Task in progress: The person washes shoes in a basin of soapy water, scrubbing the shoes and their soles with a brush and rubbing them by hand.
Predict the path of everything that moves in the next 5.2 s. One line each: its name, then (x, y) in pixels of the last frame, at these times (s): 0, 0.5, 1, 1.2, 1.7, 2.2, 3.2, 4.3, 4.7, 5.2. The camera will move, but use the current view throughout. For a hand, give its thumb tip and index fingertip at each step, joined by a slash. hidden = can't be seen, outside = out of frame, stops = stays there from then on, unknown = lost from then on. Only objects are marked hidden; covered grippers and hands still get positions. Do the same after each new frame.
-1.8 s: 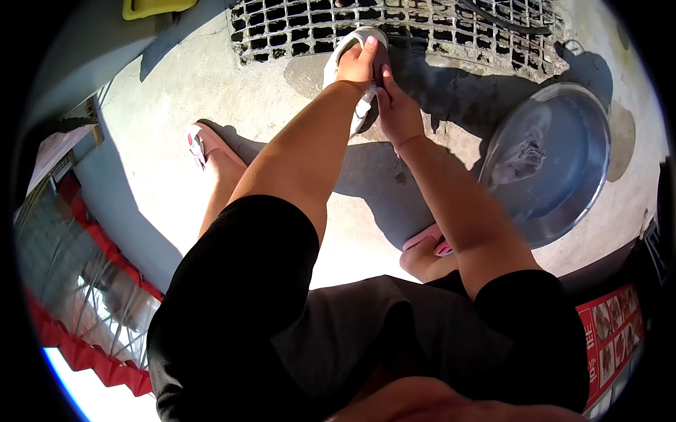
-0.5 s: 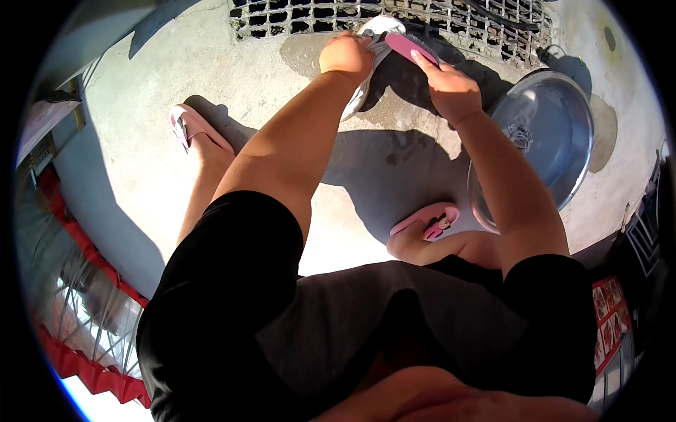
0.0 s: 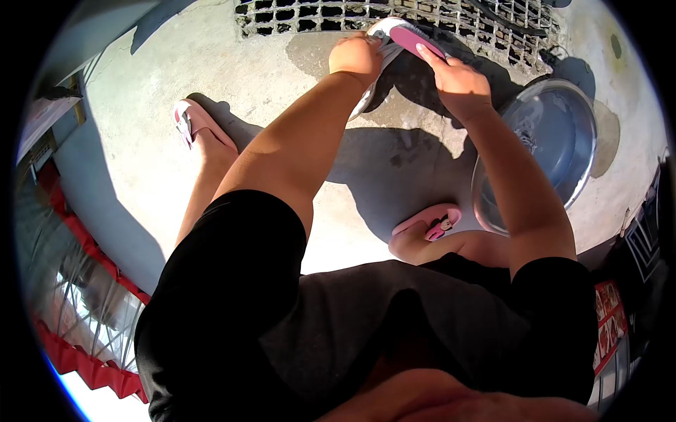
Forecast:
white sneaker: (380, 55) (379, 59) (389, 80) (498, 142) (578, 227) (552, 170) (563, 171) stops
white sneaker: (526, 140) (526, 140) (526, 140) (526, 140) (526, 140) (526, 140) (526, 140) (514, 178) (541, 163) (570, 200)
maroon scrub brush: (420, 45) (420, 47) (549, 158) (566, 192) (545, 224) (549, 172) (534, 158) (538, 202) (546, 226) (587, 250)
left hand: (380, 54)/(379, 39) (377, 54)/(375, 39) (379, 75)/(382, 59) (474, 132)/(489, 129) (553, 228)/(559, 230) (482, 181)/(495, 162) (492, 183)/(496, 167) (526, 156)/(521, 163) (551, 182)/(547, 169) (574, 180)/(574, 186)
right hand: (441, 70)/(419, 47) (441, 75)/(423, 50) (547, 168)/(556, 153) (559, 194)/(557, 184) (542, 221)/(541, 209) (540, 178)/(546, 179) (528, 170)/(533, 167) (530, 212)/(532, 196) (541, 225)/(541, 219) (586, 241)/(587, 234)

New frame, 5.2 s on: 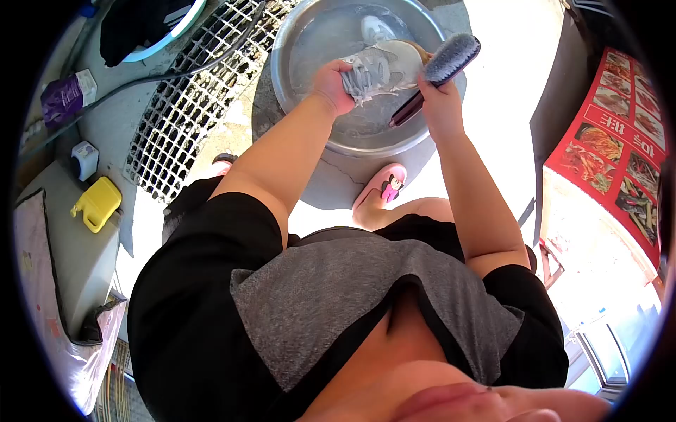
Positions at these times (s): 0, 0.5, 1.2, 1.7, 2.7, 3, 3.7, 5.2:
white sneaker: (382, 70) (374, 76) (328, 76) (302, 88) (317, 81) (317, 74) (324, 73) (318, 75)
maroon scrub brush: (438, 76) (412, 68) (384, 90) (340, 82) (355, 104) (357, 84) (355, 97) (367, 88)
left hand: (351, 63)/(368, 59) (352, 58)/(374, 62) (329, 67)/(338, 66) (324, 64)/(334, 71) (342, 67)/(341, 76) (343, 62)/(348, 69) (356, 73)/(342, 88) (345, 64)/(348, 73)
right hand: (421, 75)/(420, 67) (402, 84)/(398, 74) (376, 91)/(374, 89) (345, 98)/(345, 86) (354, 119)/(352, 107) (357, 101)/(356, 88) (355, 102)/(356, 93) (363, 103)/(366, 92)

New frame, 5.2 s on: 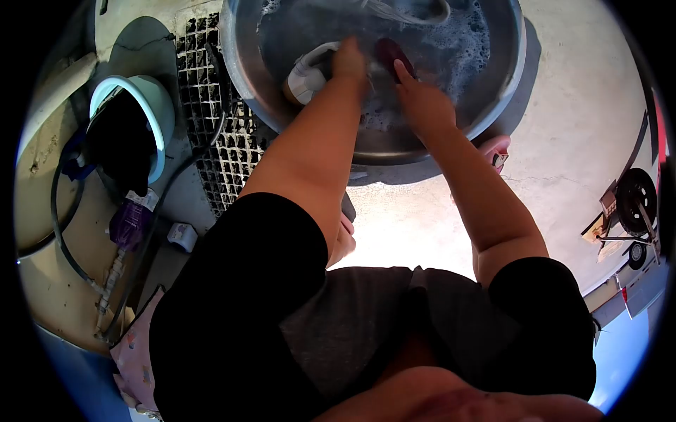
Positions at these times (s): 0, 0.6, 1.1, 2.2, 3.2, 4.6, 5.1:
white sneaker: (327, 72) (329, 72) (342, 67) (326, 66) (328, 63) (333, 67) (335, 67)
maroon scrub brush: (396, 61) (410, 76) (431, 65) (383, 35) (391, 49) (371, 68) (355, 60)
left hand: (350, 38)/(364, 43) (356, 42)/(365, 48) (349, 36)/(364, 37) (347, 33)/(360, 34) (352, 34)/(361, 37) (377, 86)/(371, 80) (371, 86)/(367, 77)
right hand: (401, 88)/(398, 65) (411, 103)/(412, 80) (434, 93)/(436, 69) (396, 58)/(380, 32) (399, 77)/(392, 54) (385, 87)/(373, 68) (365, 75)/(353, 55)

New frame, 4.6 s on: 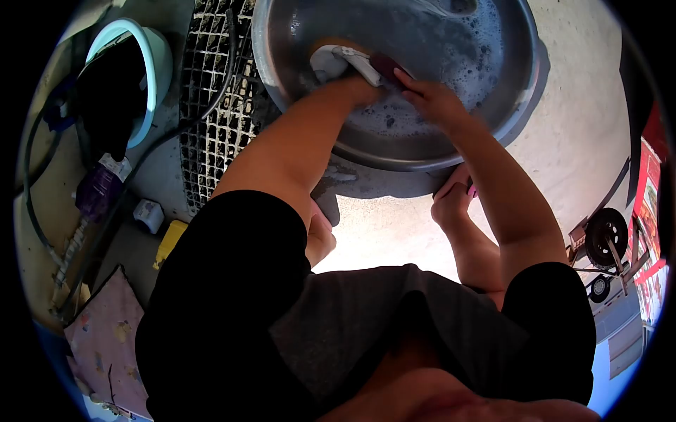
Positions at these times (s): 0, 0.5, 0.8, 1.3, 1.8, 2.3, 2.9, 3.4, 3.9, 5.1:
white sneaker: (351, 63) (350, 65) (352, 69) (352, 67) (349, 62) (391, 68) (399, 68) (372, 52) (391, 59) (400, 51)
maroon scrub brush: (393, 72) (380, 61) (396, 68) (378, 54) (444, 84) (433, 30) (441, 41) (452, 62) (425, 28) (439, 11)
left hand: (391, 91)/(383, 85) (381, 91)/(378, 82) (378, 94)/(377, 85) (384, 93)/(380, 83) (389, 43)/(391, 56) (373, 38)/(405, 44) (377, 48)/(408, 48) (402, 65)/(383, 56) (383, 31)/(392, 38) (388, 76)/(381, 58)
right hand: (403, 93)/(395, 73) (386, 78)/(378, 56) (407, 79)/(399, 64) (390, 72)/(382, 55) (444, 70)/(453, 50) (432, 47)/(434, 32) (439, 56)/(441, 41) (442, 65)/(457, 55) (421, 46)/(429, 26) (435, 23)/(433, 4)

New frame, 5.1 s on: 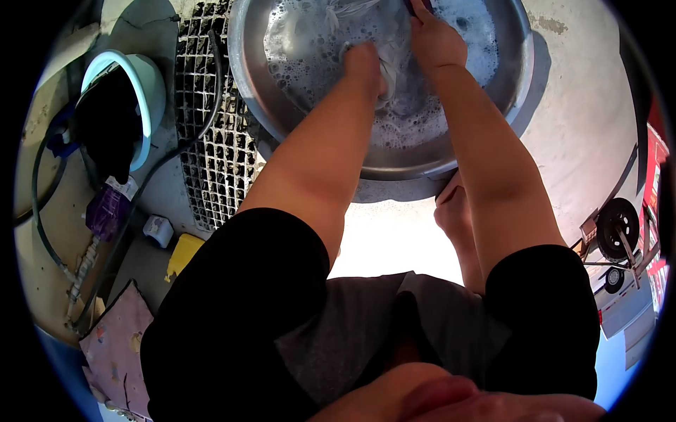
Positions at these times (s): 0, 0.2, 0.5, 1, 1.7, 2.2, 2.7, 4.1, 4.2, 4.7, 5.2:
white sneaker: (386, 55) (391, 32) (390, 46) (390, 72) (367, 69) (355, 104) (352, 108) (359, 58) (367, 50) (379, 43) (375, 51)
maroon scrub brush: (418, 8) (404, 41) (438, 16) (413, 27) (415, 86) (364, 50) (357, 44) (389, 61) (371, 86) (375, 76) (386, 64)
left hand: (375, 82)/(366, 64) (372, 76)/(369, 52) (372, 76)/(366, 52) (378, 53)/(382, 51) (375, 90)/(366, 84) (357, 113)/(365, 102) (363, 120)/(371, 99) (351, 63)/(359, 51) (344, 50)/(361, 45) (354, 50)/(371, 50) (361, 51)/(372, 50)
right hand: (415, 22)/(412, 1) (404, 69)/(400, 47) (432, 28)/(443, 3) (406, 29)/(420, 5) (408, 93)/(412, 78) (368, 72)/(378, 51) (364, 63)/(372, 43) (392, 90)/(398, 63) (380, 113)/(383, 86) (385, 94)/(384, 72) (389, 84)/(388, 65)

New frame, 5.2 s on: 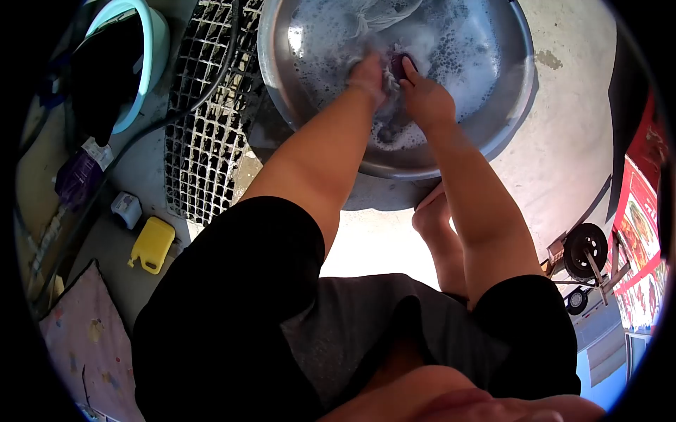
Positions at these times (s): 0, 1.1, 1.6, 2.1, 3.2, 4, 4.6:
white sneaker: (391, 55) (381, 74) (407, 79) (387, 86) (394, 63) (386, 75) (411, 107)
maroon scrub brush: (402, 68) (426, 37) (390, 80) (397, 84) (411, 104) (403, 83) (452, 88)
left hand: (379, 52)/(388, 54) (397, 63)/(400, 64) (376, 54)/(400, 61) (379, 53)/(391, 58) (398, 67)/(395, 76) (374, 75)/(384, 78) (408, 86)/(419, 85)
right hand: (403, 86)/(404, 69) (421, 51)/(424, 34) (395, 103)/(396, 82) (398, 104)/(401, 87) (410, 137)/(416, 112) (406, 113)/(410, 88) (442, 87)/(457, 68)

